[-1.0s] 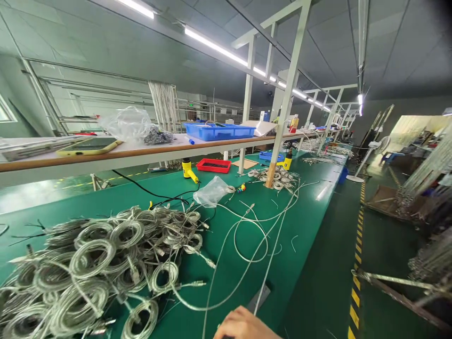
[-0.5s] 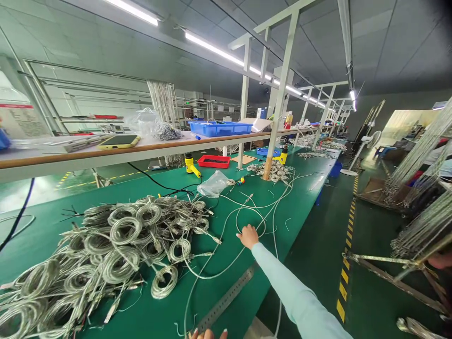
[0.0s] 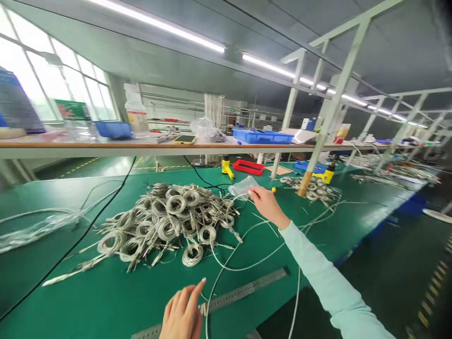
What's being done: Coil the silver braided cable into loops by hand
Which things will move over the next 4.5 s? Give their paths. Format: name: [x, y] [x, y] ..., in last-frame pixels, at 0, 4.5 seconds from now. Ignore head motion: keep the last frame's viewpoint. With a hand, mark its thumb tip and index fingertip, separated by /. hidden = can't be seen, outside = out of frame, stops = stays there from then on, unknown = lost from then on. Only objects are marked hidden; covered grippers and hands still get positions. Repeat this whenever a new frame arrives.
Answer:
silver braided cable: [244, 202] [207, 316]

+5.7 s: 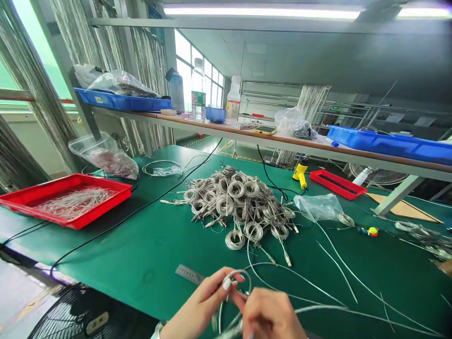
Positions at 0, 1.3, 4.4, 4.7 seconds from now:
silver braided cable: [239, 281] [207, 242] [227, 257] [215, 233]
left hand: [233, 280]/[245, 281] [186, 239]/[176, 247] [208, 247]/[202, 266] [205, 232]/[203, 246]

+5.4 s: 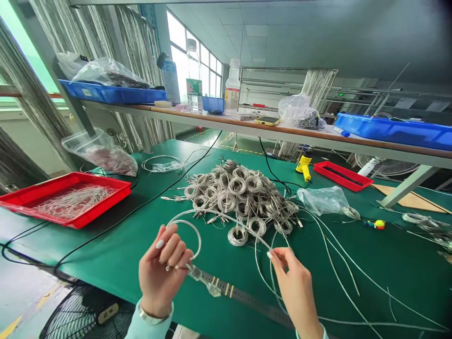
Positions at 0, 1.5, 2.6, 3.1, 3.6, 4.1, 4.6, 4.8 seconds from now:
silver braided cable: [187, 231] [196, 273] [228, 270] [240, 283] [228, 273] [176, 240] [198, 243] [196, 245]
left hand: [173, 228]/[163, 248] [187, 266]/[177, 291] [228, 263]/[230, 292] [222, 261]/[207, 287] [214, 252]/[199, 269] [151, 238]/[141, 251] [188, 239]/[191, 255] [190, 239]/[193, 252]
right hand: [270, 253]/[269, 255] [309, 249]/[312, 249] [256, 263]/[250, 273] [249, 222]/[246, 235] [235, 251]/[228, 265] [260, 252]/[257, 252] [252, 272]/[253, 288] [257, 295]/[264, 311]

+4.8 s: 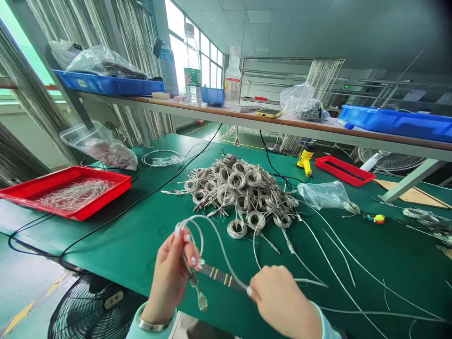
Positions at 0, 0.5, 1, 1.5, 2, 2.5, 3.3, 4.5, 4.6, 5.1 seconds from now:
silver braided cable: [194, 237] [226, 261] [226, 259] [202, 254] [207, 284] [148, 228] [224, 253] [231, 256] [201, 231] [199, 225]
left hand: [187, 231]/[191, 244] [224, 252]/[229, 273] [212, 241]/[210, 259] [185, 249]/[175, 271] [180, 289]/[170, 312] [129, 226]/[119, 240] [217, 244]/[221, 258] [210, 234]/[210, 250] [185, 222]/[184, 230] [205, 221]/[206, 226]
right hand: [254, 285]/[260, 300] [244, 237]/[238, 251] [233, 227]/[227, 237] [229, 250]/[231, 237] [236, 289]/[224, 275] [254, 247]/[251, 248] [246, 221]/[241, 234] [253, 205]/[250, 215] [244, 226]/[245, 226] [253, 245]/[244, 249]

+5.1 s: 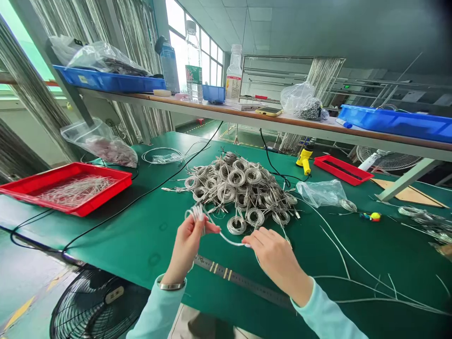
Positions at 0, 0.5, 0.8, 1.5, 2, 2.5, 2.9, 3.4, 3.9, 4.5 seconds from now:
silver braided cable: [201, 220] [238, 246] [236, 244] [212, 235] [196, 227] [237, 235] [235, 239] [231, 241] [192, 224] [231, 238]
left hand: [207, 216]/[207, 221] [229, 231]/[231, 247] [222, 227]/[225, 243] [192, 221]/[190, 230] [205, 216]/[204, 224] [230, 226]/[231, 235] [225, 222]/[229, 234] [220, 228]/[223, 241] [189, 209]/[191, 214] [226, 227]/[228, 236]
right hand: [253, 240]/[244, 244] [235, 214]/[235, 221] [237, 210]/[239, 218] [238, 234]/[241, 227] [262, 247]/[262, 253] [238, 207]/[241, 216] [240, 206]/[243, 215] [239, 210]/[240, 218] [257, 234]/[254, 240] [232, 209]/[232, 216]

